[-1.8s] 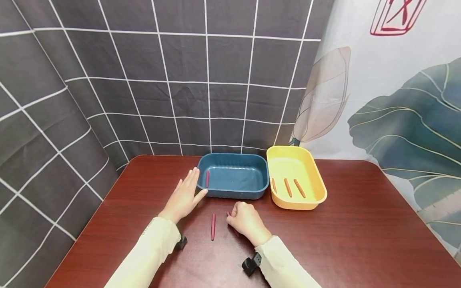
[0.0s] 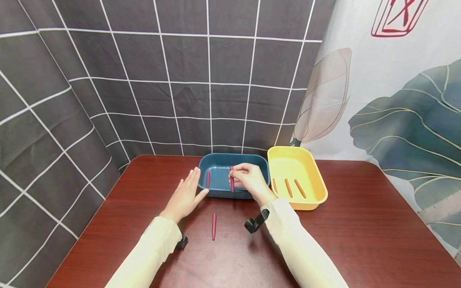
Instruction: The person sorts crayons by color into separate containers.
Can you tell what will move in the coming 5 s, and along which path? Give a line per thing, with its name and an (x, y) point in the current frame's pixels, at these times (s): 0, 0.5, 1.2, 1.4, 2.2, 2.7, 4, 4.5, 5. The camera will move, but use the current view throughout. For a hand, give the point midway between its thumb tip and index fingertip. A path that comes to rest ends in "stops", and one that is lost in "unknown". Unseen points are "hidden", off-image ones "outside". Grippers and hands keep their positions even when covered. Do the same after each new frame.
red crayon: (214, 226) (214, 226) (214, 226) (214, 226) (214, 226) (214, 226) (214, 216) (220, 212) (225, 207)
right hand: (233, 173) (228, 172) (232, 173) (233, 172) (228, 201) (221, 219) (220, 220) (221, 213) (225, 202)

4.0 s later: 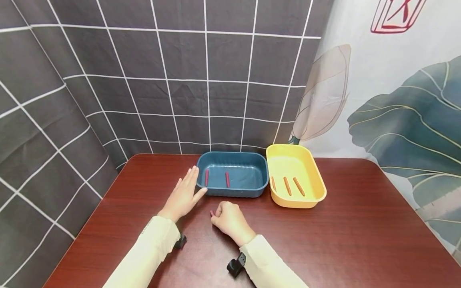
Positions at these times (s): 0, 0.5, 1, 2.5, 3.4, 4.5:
red crayon: (212, 215) (219, 211) (224, 206) (240, 170) (239, 178) (238, 181)
right hand: (218, 219) (220, 212) (224, 201) (241, 167) (247, 175) (248, 172)

